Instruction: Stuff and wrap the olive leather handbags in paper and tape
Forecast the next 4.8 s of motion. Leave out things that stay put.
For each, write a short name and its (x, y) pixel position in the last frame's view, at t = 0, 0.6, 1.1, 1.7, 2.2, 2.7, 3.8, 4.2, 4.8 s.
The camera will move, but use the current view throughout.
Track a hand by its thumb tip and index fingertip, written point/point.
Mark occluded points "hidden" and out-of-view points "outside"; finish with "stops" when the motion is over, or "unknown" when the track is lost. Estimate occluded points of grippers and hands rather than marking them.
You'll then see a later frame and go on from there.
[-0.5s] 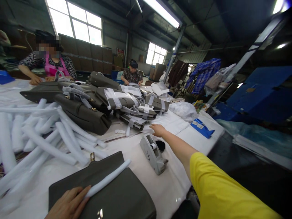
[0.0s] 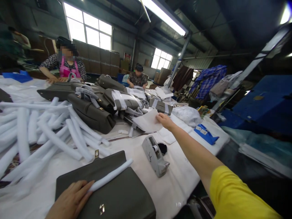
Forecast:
white foam tube: (103, 181) (86, 209) (81, 207) (74, 204) (79, 199) (74, 202) (80, 207) stops
white paper sheet: (148, 122) (100, 174) (92, 200) (91, 208) (95, 201) (94, 208) (102, 192) (103, 189) (96, 207)
right hand: (156, 117)/(155, 119) (112, 159)/(104, 163) (120, 167)/(124, 170) (122, 174)/(125, 173) (123, 168)/(124, 167) (124, 172)/(126, 172) (131, 161)/(129, 159) (128, 166)/(127, 158) (123, 173)/(122, 173)

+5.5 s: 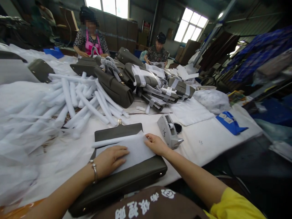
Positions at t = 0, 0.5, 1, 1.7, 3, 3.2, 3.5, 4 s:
white foam tube: (116, 141) (116, 141) (116, 141) (116, 141) (116, 141) (116, 141) (116, 141) (132, 136)
white paper sheet: (127, 153) (126, 154) (125, 156) (125, 157) (125, 157) (125, 158) (120, 161) (119, 161)
left hand: (126, 159)/(131, 153) (123, 162)/(128, 157) (121, 165)/(126, 161) (122, 166)/(126, 163) (122, 166)/(126, 163) (122, 164)/(126, 162) (119, 127)/(115, 123) (118, 131)/(115, 129)
right hand: (145, 142)/(143, 140) (142, 150)/(138, 139) (134, 166)/(125, 161) (132, 168)/(128, 165) (133, 168)/(127, 166) (133, 168)/(127, 165) (133, 164)/(127, 162) (123, 155)/(127, 145)

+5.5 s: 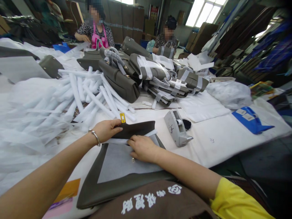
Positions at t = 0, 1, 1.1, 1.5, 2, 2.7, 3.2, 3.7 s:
white paper sheet: (127, 161) (128, 155) (129, 155) (130, 158) (135, 161) stops
left hand: (122, 129)/(119, 129) (127, 133)/(127, 126) (129, 135)/(130, 133) (128, 142)/(130, 139) (132, 151)/(133, 150) (135, 155)/(135, 156) (137, 156)/(133, 157) (91, 162)/(100, 150)
right hand: (131, 153)/(129, 144) (132, 145)/(131, 139) (133, 147)/(133, 139) (139, 145)/(138, 144) (143, 155)/(137, 151) (142, 159)/(135, 161) (142, 159)/(136, 162) (172, 151)/(165, 144)

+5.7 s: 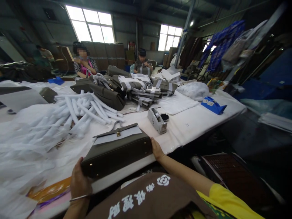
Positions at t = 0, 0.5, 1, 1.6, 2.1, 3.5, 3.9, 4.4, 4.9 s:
long translucent paper strip: hidden hidden hidden hidden (56, 165) (153, 131) (155, 139) (153, 136) (151, 134)
right hand: (152, 138)/(145, 136) (146, 146)/(145, 139) (145, 148)/(145, 143) (146, 150)/(146, 143) (146, 151)/(148, 141) (176, 140)/(173, 139) (173, 150)/(169, 156) unknown

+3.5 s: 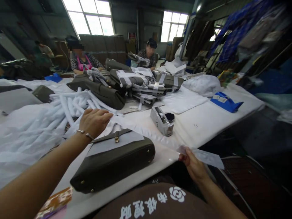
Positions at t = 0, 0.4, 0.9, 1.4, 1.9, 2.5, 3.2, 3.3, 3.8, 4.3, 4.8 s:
olive leather handbag with gold clasp: (114, 159) (114, 159) (119, 155) (117, 155) (116, 156) (122, 155) (121, 155) (121, 155) (116, 156) (118, 157) (116, 158)
long translucent paper strip: (157, 137) (159, 145) (157, 142) (155, 139) hidden hidden hidden hidden hidden hidden hidden
left hand: (110, 118)/(112, 117) (134, 113)/(134, 112) (127, 126)/(121, 130) (128, 128)/(123, 131) (122, 127)/(117, 127) (126, 129)/(122, 127) (124, 128)/(122, 129) (124, 127)/(121, 129) stops
right hand: (186, 148)/(182, 147) (181, 160)/(177, 166) unknown

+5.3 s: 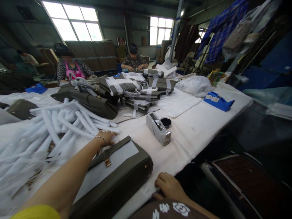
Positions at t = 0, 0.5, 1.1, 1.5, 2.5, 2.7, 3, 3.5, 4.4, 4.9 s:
olive leather handbag with gold clasp: (112, 176) (112, 176) (112, 176) (112, 176) (112, 176) (112, 176) (112, 176) (113, 177) (107, 173) (108, 169)
long translucent paper strip: hidden hidden hidden (116, 135) (113, 136) (113, 138) (116, 141) hidden hidden hidden
left hand: (114, 143)/(116, 136) (120, 141)/(123, 142) (113, 142)/(110, 136) (117, 135)/(116, 135) (117, 131)/(114, 128) (116, 133)/(112, 125) (117, 143)/(114, 131) outside/(90, 181) (146, 173)/(144, 158) (142, 169)/(141, 157)
right hand: (156, 197)/(157, 188) (155, 187)/(157, 185) (152, 190)/(157, 183) (155, 193)/(155, 188) (152, 194)/(152, 192) (152, 195)/(152, 192) (159, 194)/(161, 193) (162, 187)/(160, 180) (154, 169)/(151, 167) (153, 164)/(153, 167)

